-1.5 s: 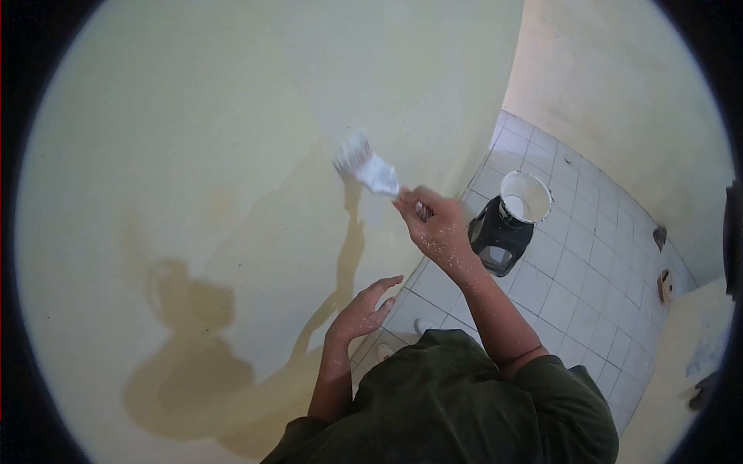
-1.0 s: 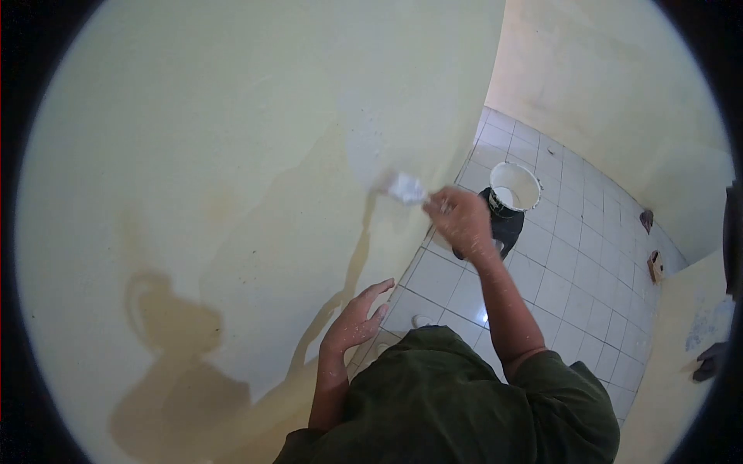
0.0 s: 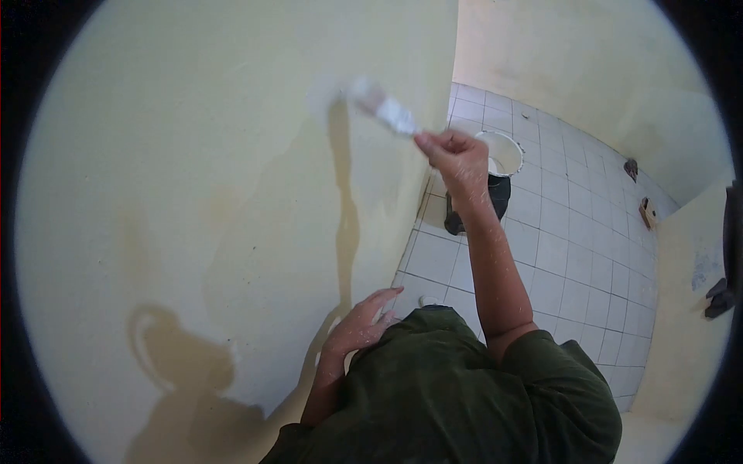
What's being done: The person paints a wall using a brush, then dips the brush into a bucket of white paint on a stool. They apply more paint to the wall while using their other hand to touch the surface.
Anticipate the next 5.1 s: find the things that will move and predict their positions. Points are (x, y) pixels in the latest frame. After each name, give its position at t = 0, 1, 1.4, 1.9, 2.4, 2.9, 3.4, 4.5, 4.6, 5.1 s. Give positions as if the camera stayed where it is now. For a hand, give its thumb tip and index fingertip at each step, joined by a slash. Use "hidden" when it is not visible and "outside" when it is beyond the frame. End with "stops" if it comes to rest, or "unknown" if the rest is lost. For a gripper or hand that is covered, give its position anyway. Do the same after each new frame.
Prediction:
paintbrush coated in white paint: (395, 116) (368, 122) (401, 246) (368, 137) (392, 204) (384, 189) (385, 127) (371, 125) (375, 159) (389, 197)
left hand: (391, 313)/(397, 289) (390, 319)/(400, 287) (400, 313)/(409, 281) (414, 270)/(420, 249) (419, 269)/(420, 252) (429, 264)/(426, 248) (436, 254)/(431, 237) (438, 253)/(433, 235) (436, 253)/(431, 235) (424, 264)/(420, 247)
right hand: (413, 139)/(420, 150) (388, 139)/(406, 149) (405, 247)/(416, 250) (385, 153)/(410, 166) (405, 207)/(413, 208) (402, 197)/(411, 201) (412, 137)/(412, 142) (400, 138)/(412, 145) (397, 170)/(408, 173) (402, 198)/(411, 195)

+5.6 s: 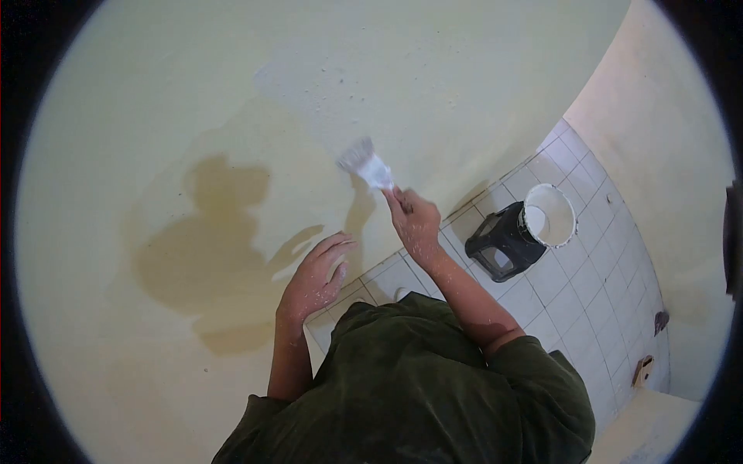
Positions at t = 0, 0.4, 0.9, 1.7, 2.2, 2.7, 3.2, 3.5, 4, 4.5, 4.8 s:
paintbrush coated in white paint: (375, 173) (388, 219) (295, 30) (395, 230) (385, 52) (374, 148) (385, 187) (386, 185) (374, 166) (251, 6) (346, 165)
left hand: (344, 266)/(354, 245) (347, 278)/(357, 258) (318, 268)/(333, 245) (332, 277)/(352, 264) (338, 267)/(361, 254) (323, 261)/(340, 246) (360, 261)/(380, 247) (362, 260)/(378, 242) (322, 279)/(329, 256) (322, 268)/(330, 243) (335, 273)/(344, 248)
right hand: (387, 192)/(400, 203) (402, 233)/(409, 232) (323, 68)/(343, 70) (399, 240)/(406, 243) (397, 93)/(409, 99) (382, 177)/(391, 191) (408, 217)/(409, 212) (411, 214)/(412, 205) (397, 191)/(406, 188) (300, 35)/(314, 44) (370, 192)/(377, 199)

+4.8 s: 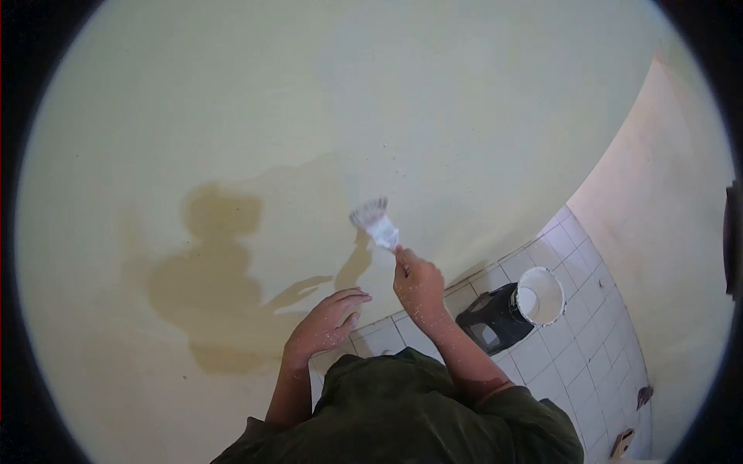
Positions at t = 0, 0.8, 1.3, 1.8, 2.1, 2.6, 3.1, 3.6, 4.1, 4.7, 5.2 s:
paintbrush coated in white paint: (383, 232) (380, 137) outside (394, 36) (396, 193) (428, 84) (424, 203) (402, 260) (432, 143) (408, 279) (435, 202)
left hand: (356, 317)/(368, 299) (347, 277)/(370, 257) (334, 270)/(356, 253) (339, 280)/(357, 276) (336, 286)/(352, 284) (342, 290)/(363, 286) (341, 295)/(360, 291) (345, 307)/(364, 307) (344, 301)/(362, 300) stops
right hand: (398, 257)/(402, 264) (413, 166)/(421, 172) outside (427, 72)/(440, 84) (406, 222)/(415, 225) (446, 111)/(469, 118) (431, 225)/(440, 239) (407, 276)/(409, 279) (440, 174)/(449, 187) (411, 289)/(414, 294) (439, 226)/(447, 232)

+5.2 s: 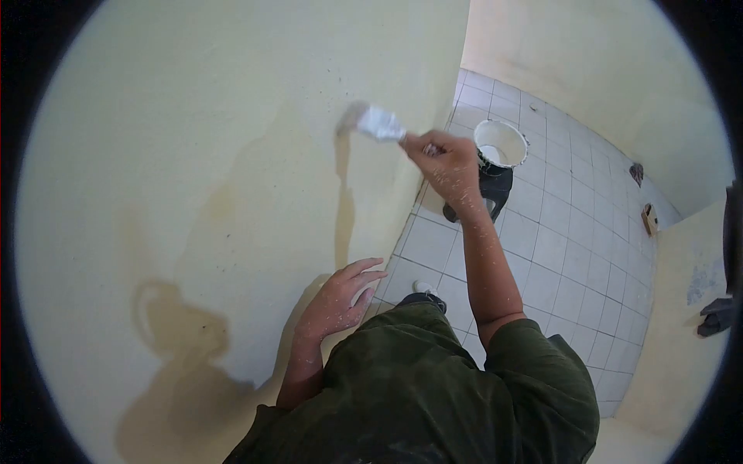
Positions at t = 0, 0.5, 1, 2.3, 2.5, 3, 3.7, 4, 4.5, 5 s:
paintbrush coated in white paint: (380, 124) (371, 179) (390, 222) (371, 152) (371, 83) (389, 218) (346, 123) (369, 201) (380, 180) (350, 109)
left hand: (369, 293)/(386, 275) (368, 290)/(384, 272) (388, 269)/(401, 252) (372, 264)/(378, 241) (377, 264)/(384, 242) (387, 260)/(397, 239) (395, 257)/(403, 240) (396, 263)/(406, 245) (415, 263)/(426, 244) (411, 271)/(421, 251)
right hand: (404, 143)/(413, 144) (388, 195)/(398, 200) (399, 226)/(405, 230) (399, 160)/(402, 155) (401, 105)/(421, 119) (401, 221)/(410, 221) (372, 141)/(384, 146) (388, 207)/(400, 212) (400, 187)/(399, 180) (382, 129)/(389, 131)

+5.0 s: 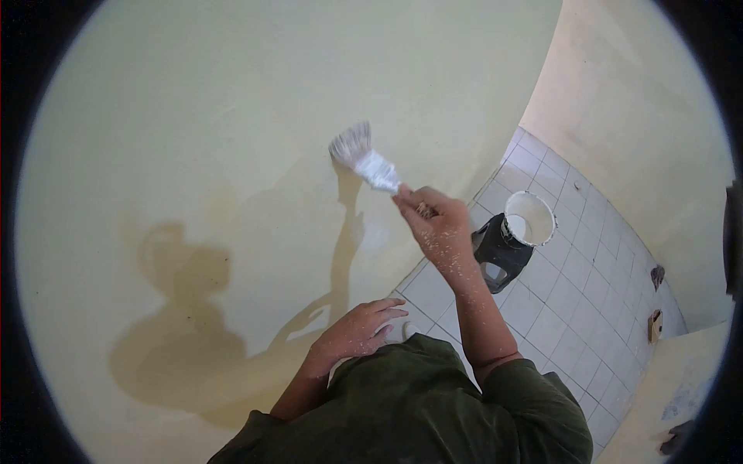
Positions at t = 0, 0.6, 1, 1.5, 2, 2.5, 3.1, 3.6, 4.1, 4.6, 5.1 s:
paintbrush coated in white paint: (376, 171) (392, 267) (391, 163) (389, 237) (386, 228) (391, 216) (407, 255) (421, 237) (523, 304) (551, 300) (572, 255)
left hand: (390, 328)/(406, 313) (380, 329)/(395, 316) (371, 339)/(388, 328) (351, 353)/(369, 343) (341, 346)/(357, 335) (358, 341)/(372, 327) (362, 344)/(373, 331) (385, 341)/(401, 329) (509, 322)/(523, 316) (546, 304)/(553, 301) (559, 248)/(564, 245)
right hand: (399, 200)/(407, 202) (401, 274)/(408, 272) (411, 198)/(420, 197) (397, 257)/(405, 259) (401, 243)/(408, 238) (400, 235)/(407, 240) (415, 269)/(417, 266) (430, 257)/(437, 254) (524, 319)/(524, 320) (552, 316)/(551, 317) (573, 267)/(574, 273)

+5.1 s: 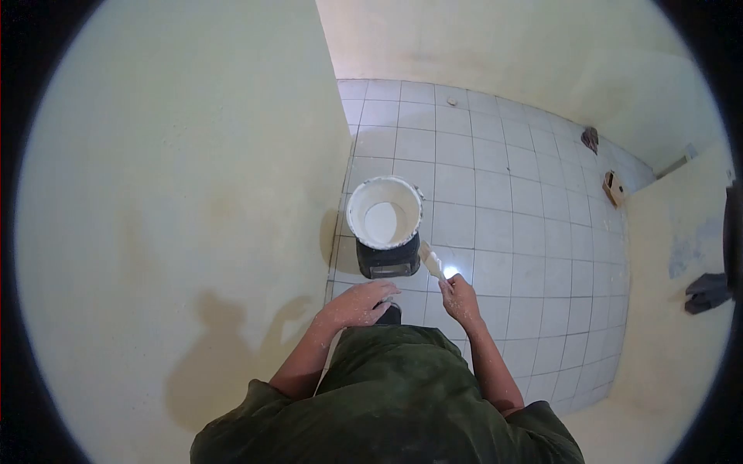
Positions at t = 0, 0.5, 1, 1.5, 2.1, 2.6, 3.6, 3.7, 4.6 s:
paintbrush coated in white paint: (434, 266) (429, 205) (409, 203) (418, 201) (415, 205) (412, 206) (393, 226) (391, 225) (387, 218)
left hand: (387, 306)/(397, 292) (416, 249)/(423, 232) (420, 232)/(411, 215) (449, 239)/(437, 224) (435, 270)/(424, 254) (401, 269)/(395, 251) (309, 276)/(318, 261) (308, 273)/(317, 259) (350, 245)/(358, 234)
right hand: (441, 282)/(448, 285) (439, 216)/(444, 223) (422, 204)/(426, 210) (428, 202)/(433, 210) (426, 205)/(431, 212) (422, 206)/(422, 211) (399, 233)/(400, 236) (400, 231)/(400, 235) (385, 217)/(392, 220)

